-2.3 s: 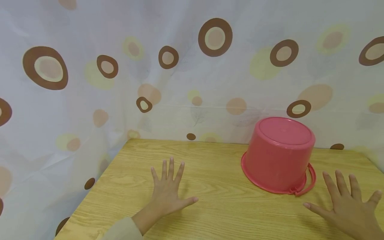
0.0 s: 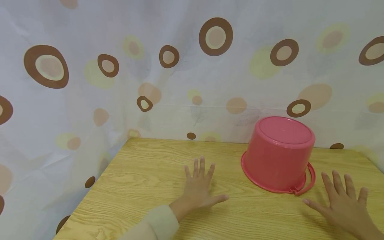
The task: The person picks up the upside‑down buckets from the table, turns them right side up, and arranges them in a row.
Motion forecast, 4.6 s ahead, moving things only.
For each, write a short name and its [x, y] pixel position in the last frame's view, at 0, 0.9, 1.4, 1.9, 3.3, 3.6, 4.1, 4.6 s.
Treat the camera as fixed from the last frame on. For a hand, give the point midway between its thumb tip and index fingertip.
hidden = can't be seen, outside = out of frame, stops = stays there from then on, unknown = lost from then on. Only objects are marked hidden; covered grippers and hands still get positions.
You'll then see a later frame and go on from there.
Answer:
left hand: [224, 176] [235, 177] [248, 183] [255, 181] unknown
right hand: [315, 181] [311, 179] [306, 178] [305, 179] [300, 183] stops

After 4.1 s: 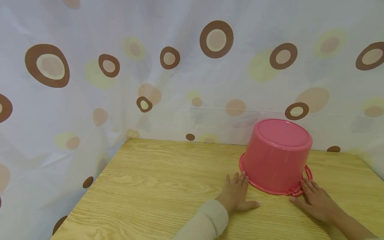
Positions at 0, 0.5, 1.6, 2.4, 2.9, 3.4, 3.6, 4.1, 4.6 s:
pink plastic bucket: [276, 157] [275, 157] [270, 158] [266, 159] [263, 159] [259, 159] [257, 159] [253, 160] [250, 160]
left hand: [256, 187] [254, 187] [250, 189] [245, 190] unknown
right hand: [296, 185] [295, 185] [291, 187] [287, 188] [284, 188] [280, 187] [278, 187] [274, 186] [272, 185]

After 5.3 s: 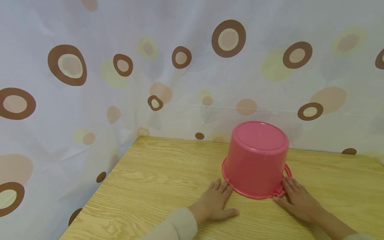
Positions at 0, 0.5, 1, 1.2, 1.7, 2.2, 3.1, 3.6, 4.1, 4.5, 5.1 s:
pink plastic bucket: [256, 159] [253, 159] [249, 159] [249, 159] [246, 159] [245, 160] [243, 161] stops
right hand: [279, 185] [276, 184] [273, 183] [272, 182] [271, 182] [270, 181] [269, 180] [270, 179] [270, 179] [269, 182] [267, 193]

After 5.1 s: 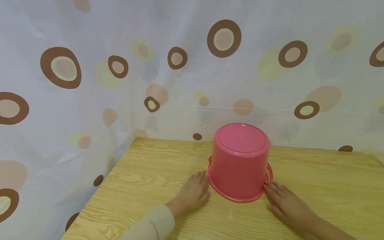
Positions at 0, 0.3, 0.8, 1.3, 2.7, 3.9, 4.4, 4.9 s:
pink plastic bucket: [239, 162] [239, 162] [240, 162] [240, 162] [240, 162] [239, 158] [240, 155] [241, 150]
left hand: [213, 180] [212, 177] [214, 175] [214, 175] [212, 176] [214, 175] [216, 175] [216, 169]
right hand: [266, 192] [265, 194] [266, 192] [266, 192] [267, 186] [269, 180] [270, 177] [272, 172]

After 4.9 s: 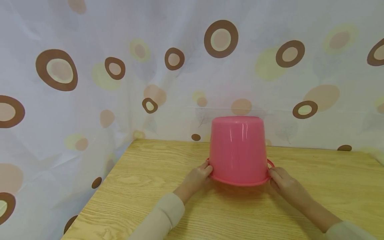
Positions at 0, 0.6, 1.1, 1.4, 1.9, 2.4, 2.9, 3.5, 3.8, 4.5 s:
pink plastic bucket: [239, 151] [239, 135] [238, 138] [241, 149] [244, 158] [245, 165] [248, 168] [247, 159] stops
left hand: [215, 170] [214, 158] [208, 148] [210, 143] [216, 138] [217, 135] [216, 136] stops
right hand: [271, 173] [272, 163] [274, 150] [276, 149] [280, 149] [281, 147] [284, 150] [283, 144] [280, 143] [279, 140]

